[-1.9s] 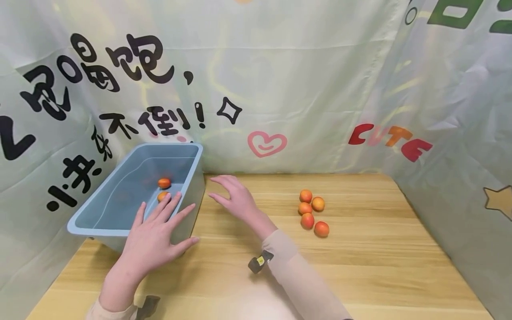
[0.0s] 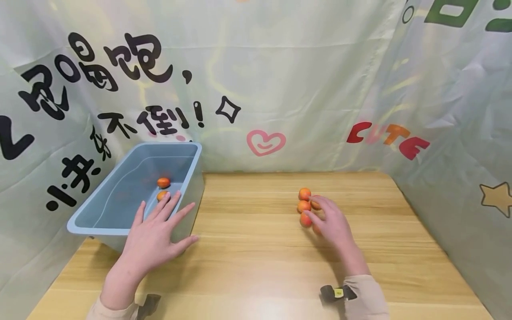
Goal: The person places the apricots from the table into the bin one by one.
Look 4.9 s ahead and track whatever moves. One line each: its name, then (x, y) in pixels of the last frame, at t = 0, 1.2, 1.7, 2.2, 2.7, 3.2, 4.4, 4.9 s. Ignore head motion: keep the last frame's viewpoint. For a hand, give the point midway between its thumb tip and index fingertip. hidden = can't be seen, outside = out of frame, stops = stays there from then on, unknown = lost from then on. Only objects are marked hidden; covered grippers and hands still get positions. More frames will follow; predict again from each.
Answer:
red-orange apricot: (317, 228) (321, 226) (322, 221) (314, 213) (302, 212) (282, 212) (240, 197) (226, 195)
right hand: (311, 206) (320, 225) (321, 220) (314, 214) (301, 212) (282, 212) (239, 198) (224, 197)

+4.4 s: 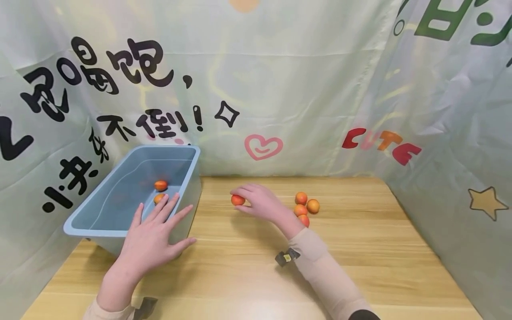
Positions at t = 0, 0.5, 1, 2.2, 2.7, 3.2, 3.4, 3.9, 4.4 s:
red-orange apricot: (238, 199) (224, 198) (209, 187) (182, 175) (179, 174) (176, 182) (177, 183) (182, 184) hidden
right hand: (236, 201) (222, 199) (207, 190) (177, 175) (175, 174) (177, 175) (178, 174) (188, 178) (201, 188)

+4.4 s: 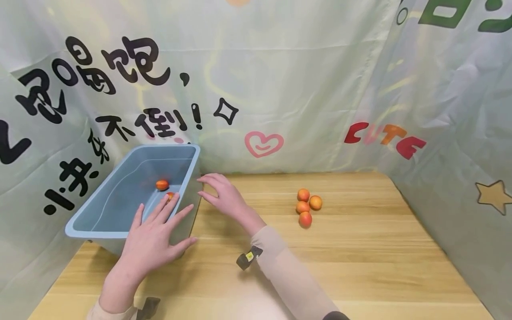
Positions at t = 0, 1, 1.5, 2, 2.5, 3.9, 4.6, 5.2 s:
red-orange apricot: (305, 219) (305, 219) (305, 219) (305, 219) (305, 219) (295, 213) (274, 215) (253, 213)
right hand: (201, 187) (249, 194) (273, 197) (288, 203) (301, 213) (294, 215) (270, 215) (251, 213)

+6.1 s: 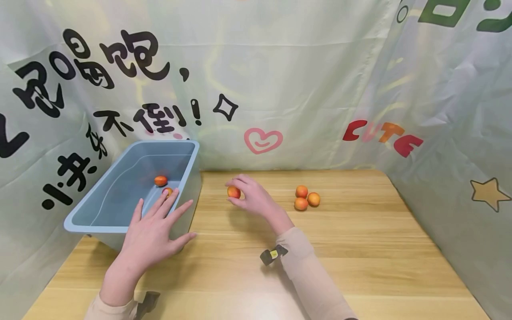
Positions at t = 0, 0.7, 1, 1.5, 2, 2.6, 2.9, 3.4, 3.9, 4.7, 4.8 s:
red-orange apricot: (234, 192) (214, 180) (205, 173) (191, 168) (185, 166) (180, 165) (176, 179) hidden hidden hidden hidden
right hand: (231, 193) (210, 180) (201, 174) (186, 169) (180, 168) (175, 167) (176, 168) (181, 169) (195, 173) (226, 182) (232, 182)

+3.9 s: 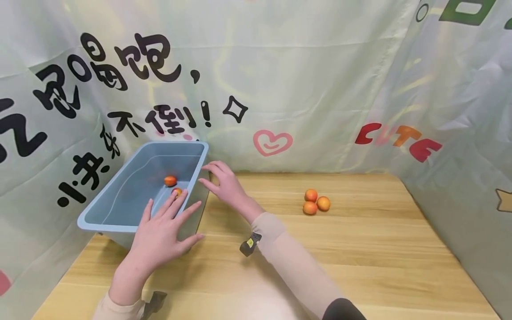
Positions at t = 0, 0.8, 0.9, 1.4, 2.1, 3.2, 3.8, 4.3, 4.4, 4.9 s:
orange apricot: (310, 208) (310, 208) (310, 208) (310, 208) hidden (309, 208) (308, 210) (302, 209) (300, 209) (288, 207)
right hand: (203, 175) (234, 184) (241, 184) (259, 187) (288, 193) (305, 207) (306, 212) (300, 211) (298, 211) (286, 208)

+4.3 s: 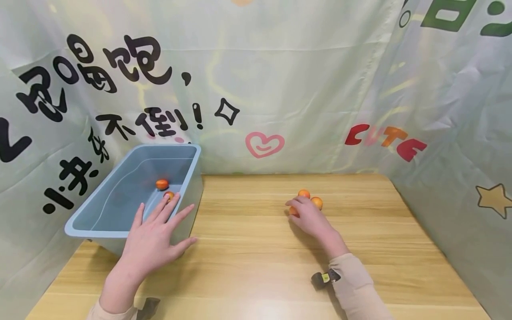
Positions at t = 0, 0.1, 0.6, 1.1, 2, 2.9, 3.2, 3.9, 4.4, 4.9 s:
orange apricot: (295, 210) (293, 209) (281, 207) (264, 202) (233, 197) (204, 177) (193, 172) (176, 174) hidden hidden
right hand: (292, 211) (291, 211) (279, 208) (262, 202) (230, 197) (199, 177) (188, 172) (172, 172) (173, 176) (178, 178)

